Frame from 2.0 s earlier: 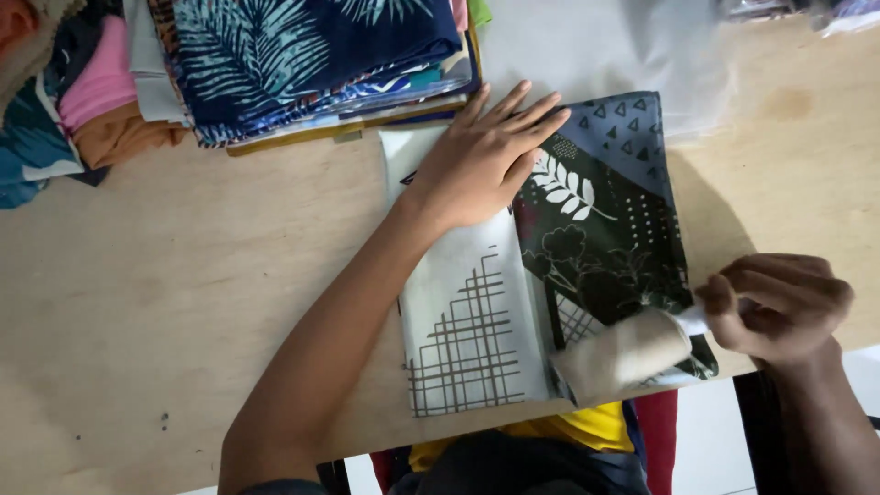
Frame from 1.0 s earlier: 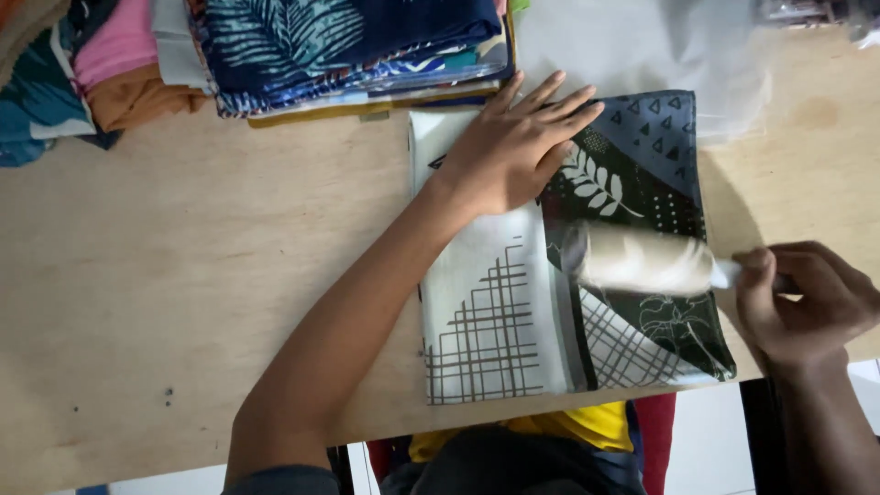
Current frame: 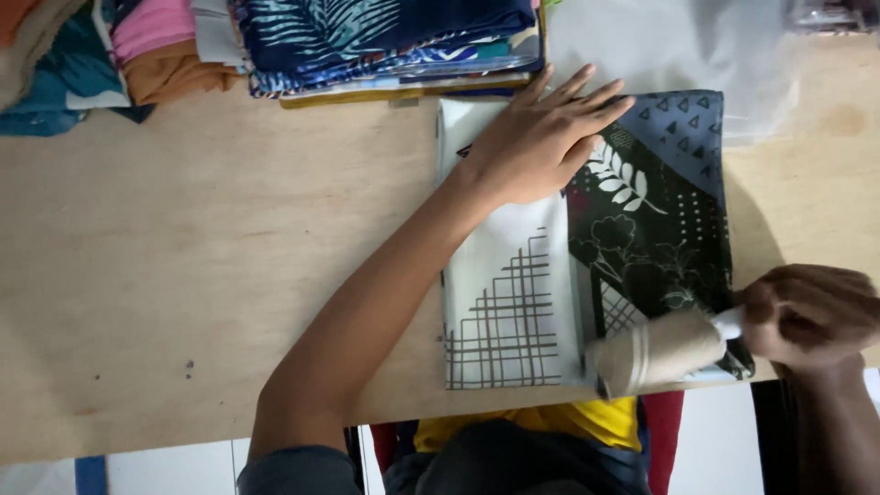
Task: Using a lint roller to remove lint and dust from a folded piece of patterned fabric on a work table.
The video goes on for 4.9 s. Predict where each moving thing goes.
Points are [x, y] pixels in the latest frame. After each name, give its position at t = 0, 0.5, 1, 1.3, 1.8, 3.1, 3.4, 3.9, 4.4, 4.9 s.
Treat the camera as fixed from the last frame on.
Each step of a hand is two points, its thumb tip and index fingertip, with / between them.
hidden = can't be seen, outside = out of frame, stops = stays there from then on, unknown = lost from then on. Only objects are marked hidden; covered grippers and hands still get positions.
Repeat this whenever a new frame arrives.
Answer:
beige lint roller with white handle: [668, 349] [528, 243] [530, 272] [541, 256] [526, 277] [541, 364] [540, 366] [545, 330] [532, 322] [539, 371]
left hand: [598, 137]/[631, 99] [497, 131]/[510, 98] [499, 129]/[509, 90] [497, 124]/[511, 92] [500, 125]/[513, 91] [498, 128]/[504, 96] stops
right hand: [758, 275]/[760, 312] [589, 273]/[599, 240] [584, 289]/[599, 260] [591, 275]/[616, 245] [577, 296]/[593, 262] [612, 299]/[615, 307] [608, 307]/[609, 312] [631, 296]/[631, 301] [612, 295]/[617, 297] [613, 307]/[612, 317]

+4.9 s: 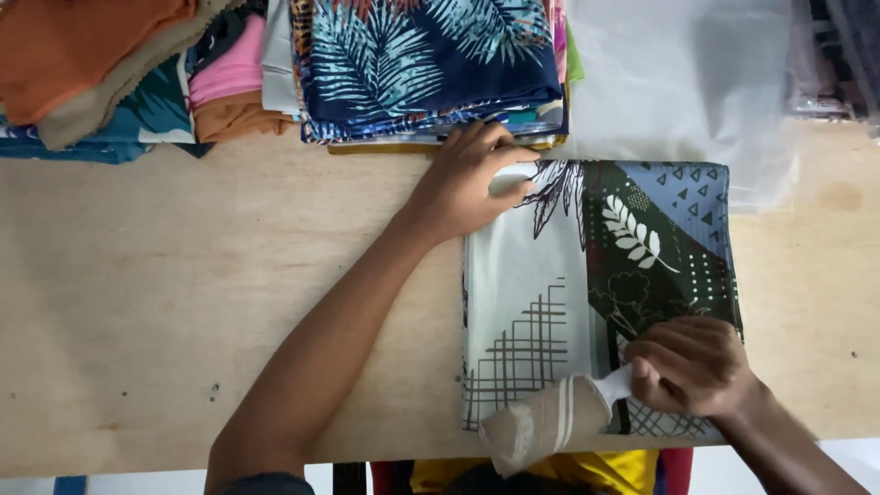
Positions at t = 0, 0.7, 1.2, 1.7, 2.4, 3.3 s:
beige lint roller with white handle: [558, 417] [551, 360] [559, 406] [565, 411] [565, 419] [561, 322]
right hand: [632, 358]/[630, 367] [629, 337]/[638, 346] [629, 357]/[633, 362] [647, 353]/[646, 365] [652, 360]/[641, 358] [651, 315]/[661, 336]

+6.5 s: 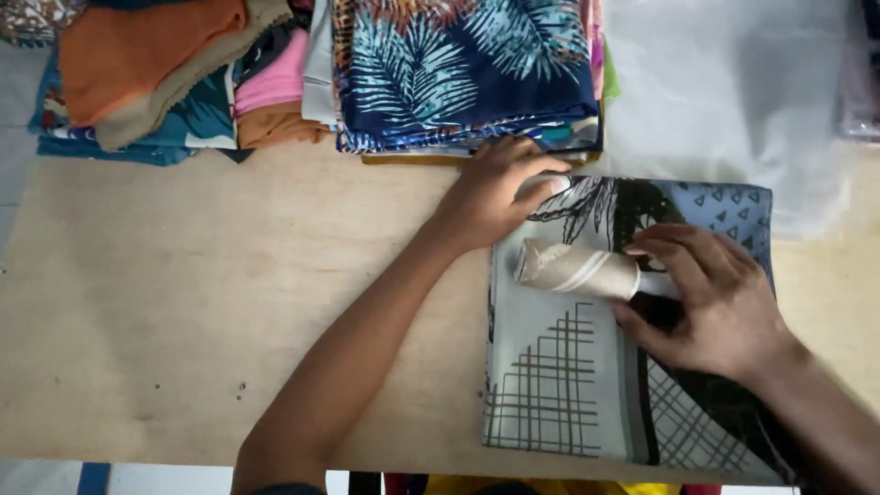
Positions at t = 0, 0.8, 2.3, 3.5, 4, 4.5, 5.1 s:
beige lint roller with white handle: [591, 274] [573, 355] [555, 292] [552, 299] [557, 301] [555, 307] [565, 299]
right hand: [618, 301]/[639, 252] [623, 359]/[624, 312] [603, 309]/[604, 281] [605, 312]/[607, 283] [612, 310]/[619, 281] [610, 316]/[620, 289] [616, 320]/[625, 293]

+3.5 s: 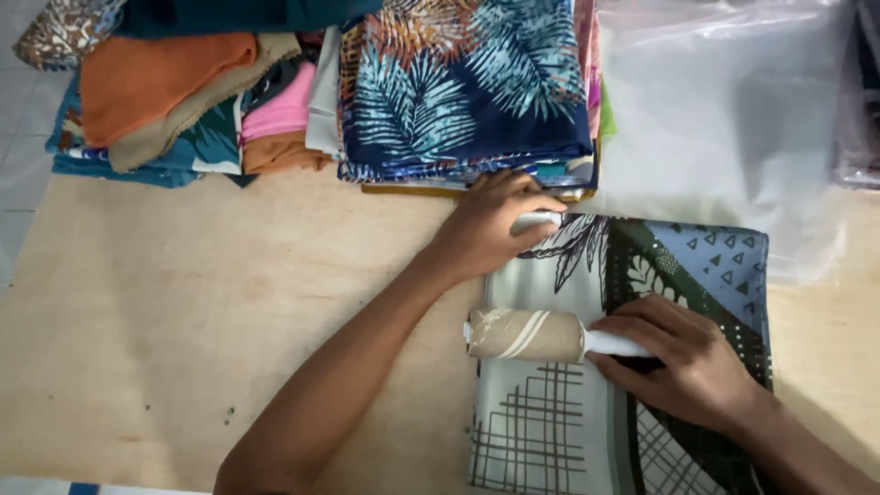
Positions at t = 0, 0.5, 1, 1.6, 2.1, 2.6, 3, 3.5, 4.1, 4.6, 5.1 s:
beige lint roller with white handle: [542, 337] [546, 341] [543, 347] [554, 339] [567, 327] [565, 334] [564, 410] [582, 351] [568, 353] [565, 347] [584, 334]
right hand: [594, 353]/[597, 324] [601, 353]/[607, 324] [598, 359]/[608, 333] [604, 363]/[613, 336] [619, 360]/[624, 327] [615, 359]/[625, 331] [622, 405]/[622, 358] [637, 358]/[643, 337] [618, 359]/[631, 337] [618, 356]/[631, 332] [637, 341]/[648, 315]

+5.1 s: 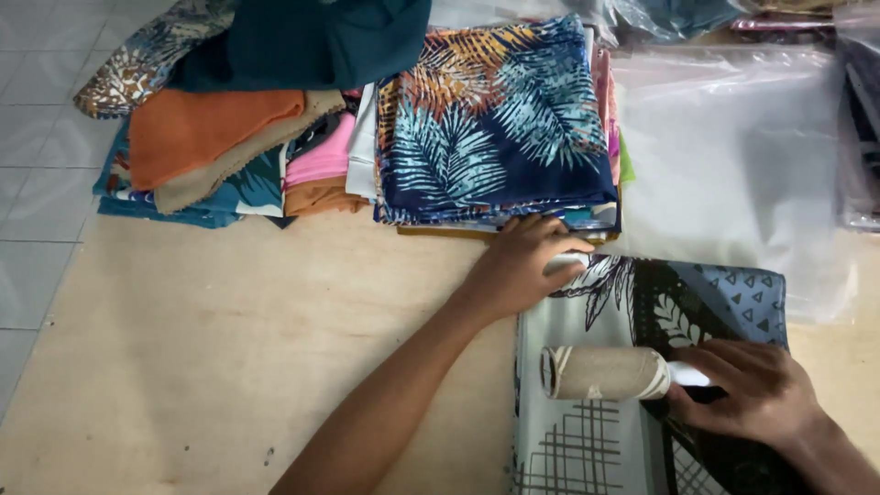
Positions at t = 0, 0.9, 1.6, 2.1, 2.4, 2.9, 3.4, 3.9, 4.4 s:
beige lint roller with white handle: [616, 373] [612, 389] [615, 368] [613, 375] [608, 447] [618, 456] [623, 446] [622, 436] [607, 370]
right hand: [669, 380]/[678, 354] [663, 393]/[674, 363] [666, 386]/[678, 351] [668, 394]/[677, 369] [662, 431]/[665, 404] [672, 442]/[673, 410] [679, 439]/[681, 402] [676, 432]/[680, 400] [658, 399]/[675, 373]

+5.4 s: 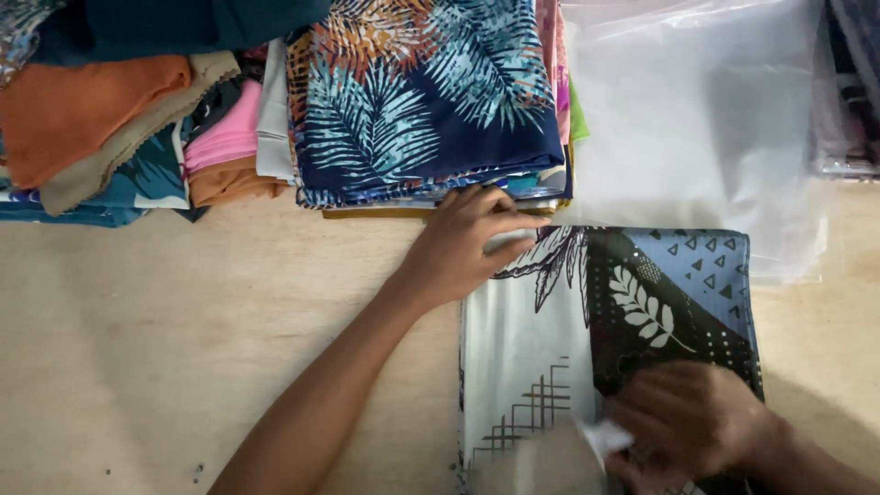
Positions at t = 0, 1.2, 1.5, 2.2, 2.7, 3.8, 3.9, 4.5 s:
beige lint roller with white handle: [547, 462] [541, 422] [553, 375] [563, 409] [549, 374] [552, 386] [543, 396] [569, 465]
right hand: [602, 447]/[613, 412] [597, 427]/[616, 401] [609, 402]/[621, 375] [615, 416]/[624, 385] [606, 397]/[622, 370] [607, 417]/[622, 385] [596, 410]/[617, 395] [607, 455]/[619, 422]

